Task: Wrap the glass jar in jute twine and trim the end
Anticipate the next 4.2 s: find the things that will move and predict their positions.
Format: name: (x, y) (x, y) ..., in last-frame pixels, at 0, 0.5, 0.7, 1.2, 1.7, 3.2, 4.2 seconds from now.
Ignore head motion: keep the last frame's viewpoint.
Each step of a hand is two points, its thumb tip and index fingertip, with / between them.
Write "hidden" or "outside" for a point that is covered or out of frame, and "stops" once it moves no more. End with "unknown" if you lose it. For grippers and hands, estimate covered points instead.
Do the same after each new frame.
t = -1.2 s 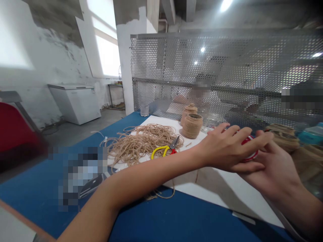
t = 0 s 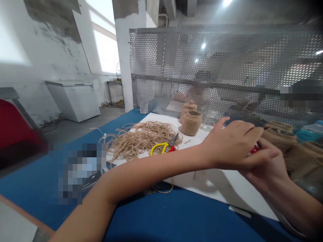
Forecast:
red and white jar lid: (254, 149) (255, 151) (255, 151) (255, 153) (250, 152) (219, 194) (196, 189)
left hand: (280, 154)/(263, 135) (273, 164)/(278, 138) (259, 151)/(256, 142) (281, 169)/(271, 141) (275, 156)/(271, 138) (216, 196)/(212, 182) (189, 197)/(183, 196)

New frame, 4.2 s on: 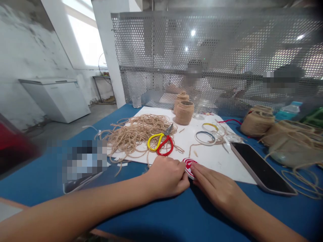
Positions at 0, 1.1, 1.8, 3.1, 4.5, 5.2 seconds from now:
left hand: (184, 175)/(179, 175) (185, 176)/(180, 174) (185, 174)/(181, 175) (184, 175)/(179, 177) (185, 172)/(181, 174) (190, 173)/(187, 172)
right hand: (199, 181)/(190, 171) (199, 182)/(190, 172) (198, 182)/(192, 172) (200, 181)/(192, 172) (199, 179)/(193, 169) (200, 176)/(195, 167)

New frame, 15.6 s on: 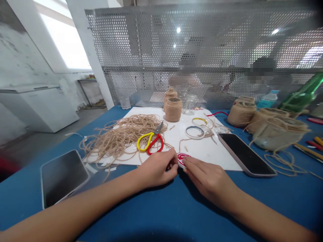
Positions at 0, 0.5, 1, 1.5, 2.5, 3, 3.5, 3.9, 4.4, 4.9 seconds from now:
red and white jar lid: (183, 159) (183, 159) (189, 162) (191, 161) (192, 162) (192, 163) (192, 162) (191, 162) stops
left hand: (176, 167)/(176, 166) (175, 164)/(176, 166) (178, 167)/(178, 169) (182, 167)/(182, 170) (182, 166)/(183, 168) (181, 166)/(182, 169) (181, 167)/(184, 166) (179, 165)/(181, 166) (176, 162)/(176, 165) (178, 164)/(179, 166)
right hand: (189, 171)/(182, 163) (190, 169)/(182, 162) (186, 171)/(181, 159) (188, 163)/(181, 156) (188, 164)/(183, 158) (188, 167)/(183, 159) (188, 165)/(183, 157) (185, 165)/(180, 157) stops

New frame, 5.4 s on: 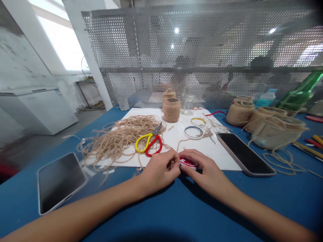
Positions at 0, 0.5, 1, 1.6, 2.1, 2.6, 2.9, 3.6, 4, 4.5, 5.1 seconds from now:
red and white jar lid: (188, 163) (190, 162) (187, 163) (187, 161) (188, 160) (188, 162) (188, 160) (190, 159) (198, 151) (223, 135) (245, 120)
white tape backing strip: hidden hidden hidden hidden hidden hidden hidden hidden hidden (194, 158) (225, 161)
left hand: (177, 165)/(177, 167) (178, 166)/(180, 169) (177, 168)/(177, 169) (175, 164)/(176, 167) (175, 161)/(173, 163) (178, 165)/(175, 165) (177, 163)/(175, 166) (169, 148)/(167, 151) (170, 150)/(167, 152) (175, 169)/(176, 173) (203, 199)/(199, 195)
right hand: (183, 166)/(177, 158) (185, 165)/(179, 158) (185, 168)/(178, 160) (185, 166)/(178, 159) (186, 165)/(179, 157) (184, 165)/(177, 157) (186, 164)/(179, 157) (190, 165)/(183, 151) (197, 149)/(193, 146) (221, 133)/(219, 130) (241, 122)/(244, 122)

